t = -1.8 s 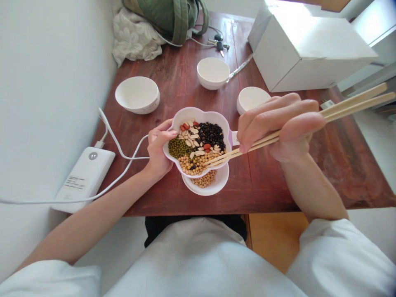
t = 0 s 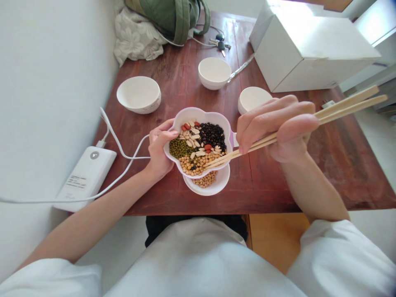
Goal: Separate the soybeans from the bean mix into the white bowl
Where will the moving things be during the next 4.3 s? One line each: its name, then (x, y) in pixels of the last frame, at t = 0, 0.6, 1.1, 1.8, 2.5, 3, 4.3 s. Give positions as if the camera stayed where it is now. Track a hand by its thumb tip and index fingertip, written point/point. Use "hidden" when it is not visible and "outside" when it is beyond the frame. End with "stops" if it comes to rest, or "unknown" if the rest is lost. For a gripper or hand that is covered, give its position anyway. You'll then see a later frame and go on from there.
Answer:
pair of wooden chopsticks: (293, 131) (292, 131) (291, 131) (291, 131) (291, 130) (295, 124) (277, 132)
right hand: (301, 127)/(244, 156) (299, 130)/(245, 158) (298, 125)/(247, 159) (297, 127)/(244, 157) (292, 130)/(245, 158) (345, 97)/(268, 142) (249, 146)/(237, 158)

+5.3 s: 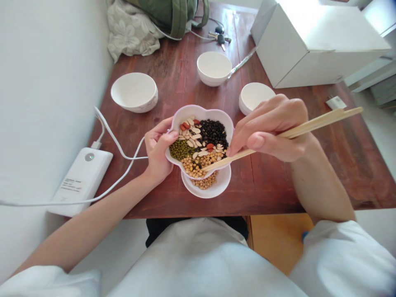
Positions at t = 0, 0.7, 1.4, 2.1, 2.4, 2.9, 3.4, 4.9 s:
pair of wooden chopsticks: (282, 138) (277, 133) (281, 132) (278, 139) (278, 140) (268, 143) (278, 139) (271, 140)
right hand: (243, 146)/(237, 162) (242, 141)/(239, 157) (259, 151)/(240, 155) (241, 163)/(241, 157) (241, 159)/(237, 154) (234, 163)/(228, 159) (251, 166)/(242, 160) (233, 162)/(232, 159)

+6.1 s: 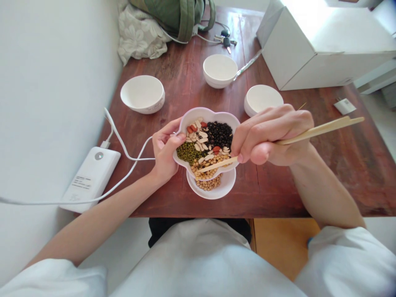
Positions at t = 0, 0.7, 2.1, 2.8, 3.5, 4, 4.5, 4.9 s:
pair of wooden chopsticks: (281, 142) (282, 142) (287, 140) (294, 136) (290, 137) (293, 136) (299, 135) (292, 136)
right hand: (252, 166)/(243, 163) (254, 169)/(246, 163) (262, 167)/(249, 162) (276, 163)/(258, 161) (259, 161)/(254, 157) (265, 162)/(254, 159) (277, 162)/(260, 160) (260, 164)/(254, 158)

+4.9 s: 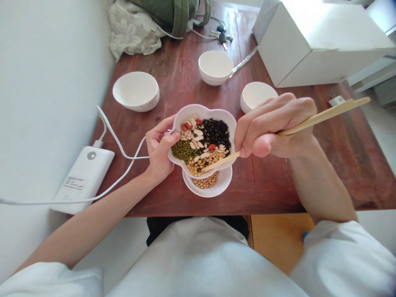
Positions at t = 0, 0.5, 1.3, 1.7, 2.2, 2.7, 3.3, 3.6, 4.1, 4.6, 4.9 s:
pair of wooden chopsticks: (285, 133) (285, 134) (285, 132) (288, 131) (284, 134) (286, 138) (281, 139) (277, 142) (266, 163) (273, 163) (267, 159)
right hand: (254, 161)/(248, 155) (256, 160)/(249, 156) (256, 163)/(248, 157) (265, 159)/(251, 157) (251, 165)/(246, 158) (247, 166)/(244, 161) (243, 169)/(241, 159) (237, 174)/(236, 163) (265, 188)/(246, 175) (273, 182)/(249, 171) (271, 174)/(248, 169)

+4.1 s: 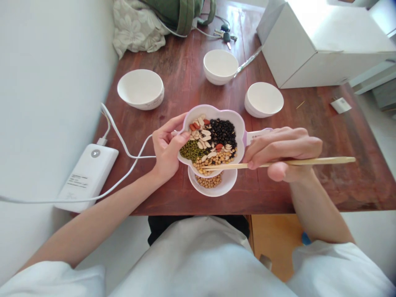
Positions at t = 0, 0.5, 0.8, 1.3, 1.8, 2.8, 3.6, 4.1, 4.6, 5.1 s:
pair of wooden chopsticks: (278, 163) (283, 163) (278, 160) (286, 166) (289, 169) (290, 159) (277, 160) (273, 166) (277, 163) (275, 163)
right hand: (279, 189)/(255, 175) (285, 182)/(258, 171) (283, 174)/(257, 169) (278, 184)/(257, 174) (278, 188)/(260, 177) (306, 167)/(267, 169) (299, 166)/(264, 166) (278, 186)/(257, 176) (294, 178)/(265, 171) (286, 179)/(261, 173)

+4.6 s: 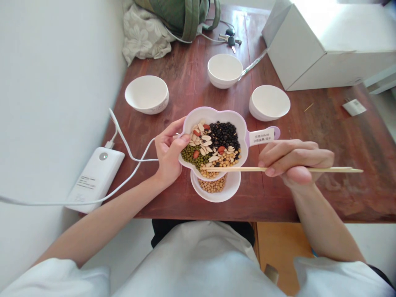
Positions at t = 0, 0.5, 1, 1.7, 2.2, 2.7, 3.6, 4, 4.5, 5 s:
pair of wooden chopsticks: (282, 170) (280, 170) (280, 169) (279, 170) (282, 171) (274, 166) (282, 165) (284, 162) (284, 165) (282, 169)
right hand: (300, 187)/(269, 178) (291, 188)/(265, 180) (310, 179)/(273, 178) (288, 190)/(262, 179) (286, 196)/(262, 182) (291, 184)/(262, 175) (316, 172)/(276, 172) (323, 164)/(277, 169) (301, 180)/(269, 173) (292, 190)/(267, 179)

